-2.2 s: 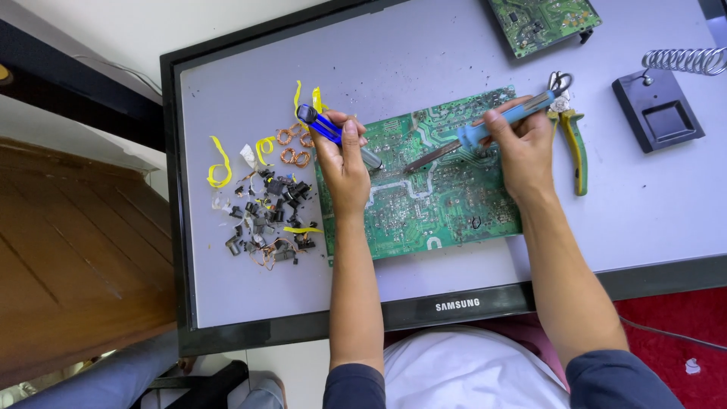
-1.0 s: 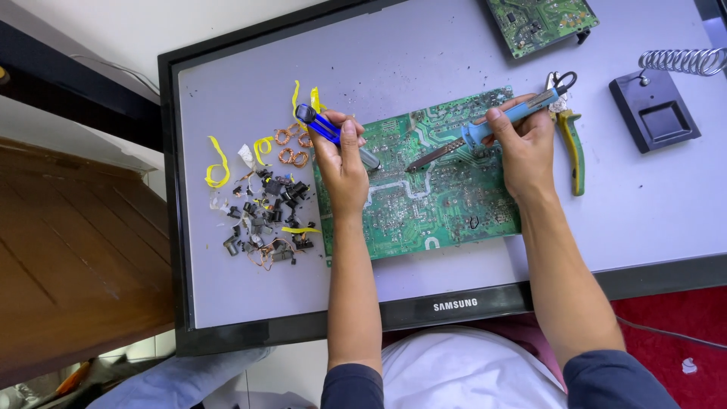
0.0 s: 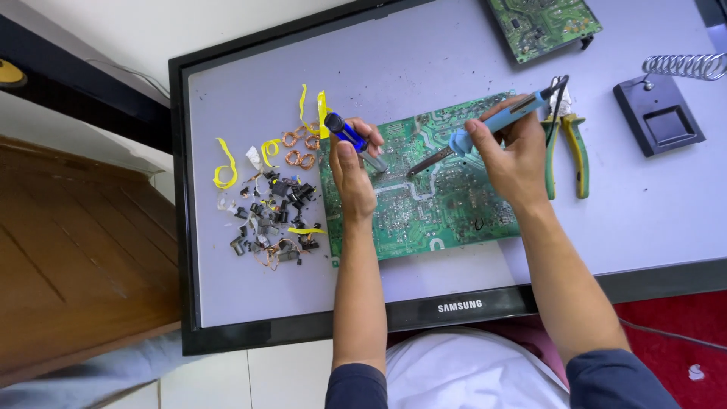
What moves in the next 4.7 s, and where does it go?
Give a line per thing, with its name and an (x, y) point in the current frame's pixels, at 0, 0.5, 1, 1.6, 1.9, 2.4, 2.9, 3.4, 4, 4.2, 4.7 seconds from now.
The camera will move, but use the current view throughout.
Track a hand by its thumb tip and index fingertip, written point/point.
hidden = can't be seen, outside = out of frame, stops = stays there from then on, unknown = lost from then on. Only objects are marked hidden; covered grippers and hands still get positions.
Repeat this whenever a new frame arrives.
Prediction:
light blue soldering iron: (477, 133) (488, 131) (480, 134) (441, 145) (456, 126) (499, 120) (456, 139) (462, 139) (460, 139) (488, 128) (471, 138)
blue and grey desoldering pump: (357, 142) (359, 143) (358, 142) (334, 151) stops
left hand: (338, 144)/(368, 134) (341, 144)/(375, 139) (343, 142)/(376, 138) (290, 153)/(343, 148) (298, 151)/(349, 158) (318, 147)/(355, 159) (312, 144)/(354, 160) stops
right hand: (469, 120)/(489, 117) (495, 106)/(505, 112) (477, 119)/(491, 116) (418, 160)/(421, 154) (445, 116)/(464, 115) (507, 97)/(513, 105) (462, 125)/(466, 129) (469, 122)/(473, 128) (466, 124)/(469, 129) (491, 110)/(493, 118) (476, 122)/(480, 125)

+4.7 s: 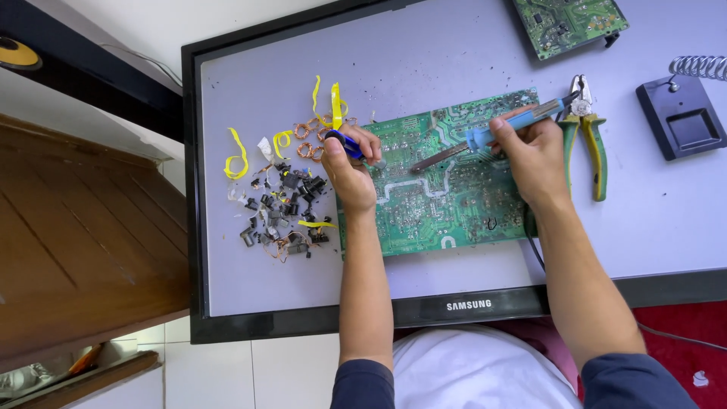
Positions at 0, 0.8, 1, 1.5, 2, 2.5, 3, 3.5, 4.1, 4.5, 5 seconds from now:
light blue soldering iron: (490, 135) (514, 152) (538, 138) (574, 133) (549, 153) (539, 160) stops
blue and grey desoldering pump: (353, 149) (357, 149) (357, 148) (350, 168) (370, 175) (357, 186) (355, 186) (360, 188) stops
left hand: (328, 137)/(370, 155) (339, 142)/(372, 155) (338, 141)/(373, 154) (311, 163)/(358, 172) (373, 162)/(372, 160) (366, 173)/(353, 167) (360, 172)/(352, 170) (368, 174)/(360, 174) stops
right hand: (496, 120)/(499, 123) (516, 131)/(531, 139) (548, 114)/(561, 125) (590, 114)/(594, 120) (567, 128)/(567, 140) (554, 133)/(552, 144) stops

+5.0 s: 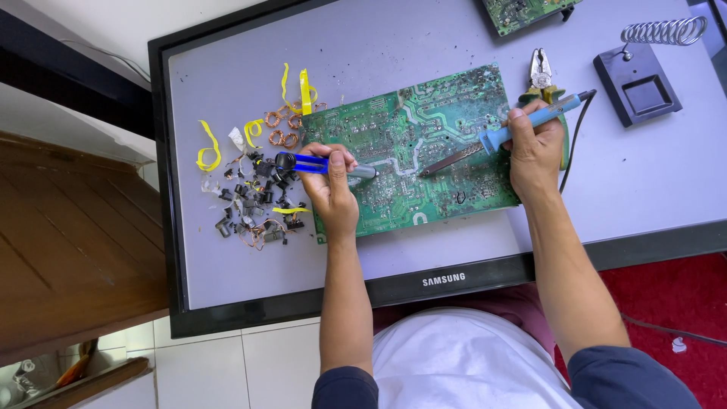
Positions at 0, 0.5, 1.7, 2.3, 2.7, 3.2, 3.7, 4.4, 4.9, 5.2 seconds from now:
blue and grey desoldering pump: (327, 166) (339, 167) (341, 156) (380, 152) (400, 151) (344, 150) (344, 152) (347, 154) (353, 165) (360, 164)
left hand: (335, 153)/(330, 154) (297, 182)/(358, 176) (336, 147)/(354, 142) (376, 144)/(392, 140) (428, 148)/(420, 136) (357, 136)/(350, 130) (357, 139)/(352, 134) (352, 153)/(361, 144) (331, 160)/(374, 178) (348, 158)/(382, 173)

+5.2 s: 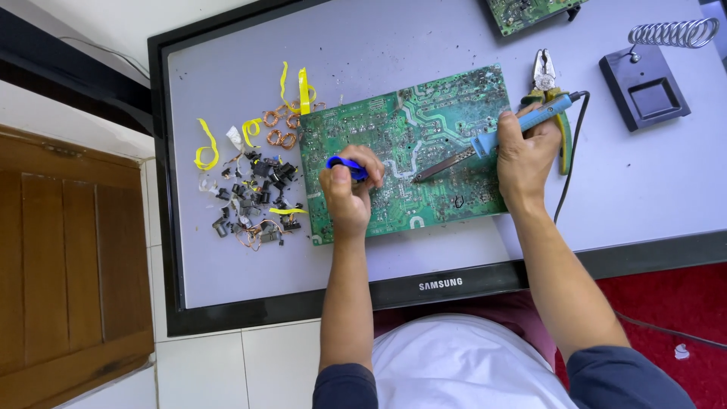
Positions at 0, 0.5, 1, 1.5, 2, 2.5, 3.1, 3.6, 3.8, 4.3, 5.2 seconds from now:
light blue soldering iron: (495, 139) (495, 139) (502, 141) (502, 143) (501, 148) (502, 146) (504, 151) (511, 145) (504, 151) (521, 142) (516, 139)
blue and grey desoldering pump: (356, 170) (352, 158) (344, 163) (344, 163) (341, 169) (340, 169) (345, 170) (340, 170) (341, 170) (370, 178) (351, 171)
left hand: (342, 164)/(378, 179) (351, 155)/(370, 149) (337, 158)/(353, 158) (339, 158)/(356, 160) (335, 165)/(352, 163) (334, 164)/(353, 162) (340, 166)/(358, 164) (333, 166)/(352, 163) (335, 167)/(354, 164) (404, 184)/(386, 167) (374, 163)/(366, 158)
right hand: (508, 109)/(512, 127) (504, 114)/(508, 129) (515, 112)/(517, 125) (512, 114)/(517, 126) (510, 115)/(513, 128) (511, 113)/(515, 125) (512, 123)/(516, 134) (524, 117)/(526, 131) (516, 122)/(520, 135) (535, 115)/(537, 129) (533, 113)/(535, 128)

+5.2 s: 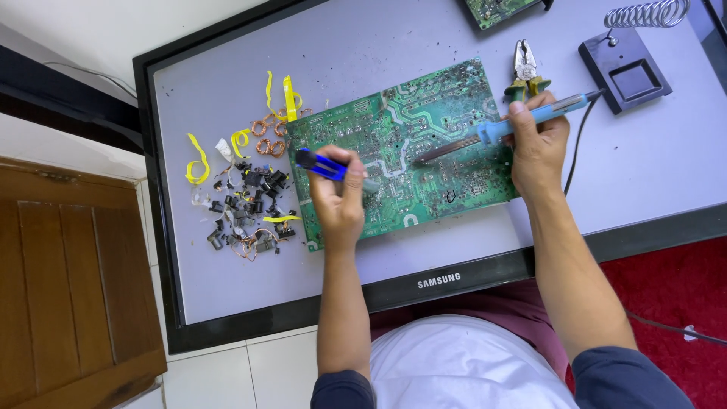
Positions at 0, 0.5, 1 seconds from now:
light blue soldering iron: (501, 128) (502, 136) (597, 97)
blue and grey desoldering pump: (337, 172) (275, 181) (270, 220)
left hand: (359, 162)/(351, 158) (295, 165)/(285, 158) (277, 220)/(259, 200)
right hand: (516, 101)/(519, 117) (514, 103)/(514, 119) (611, 90)/(609, 89)

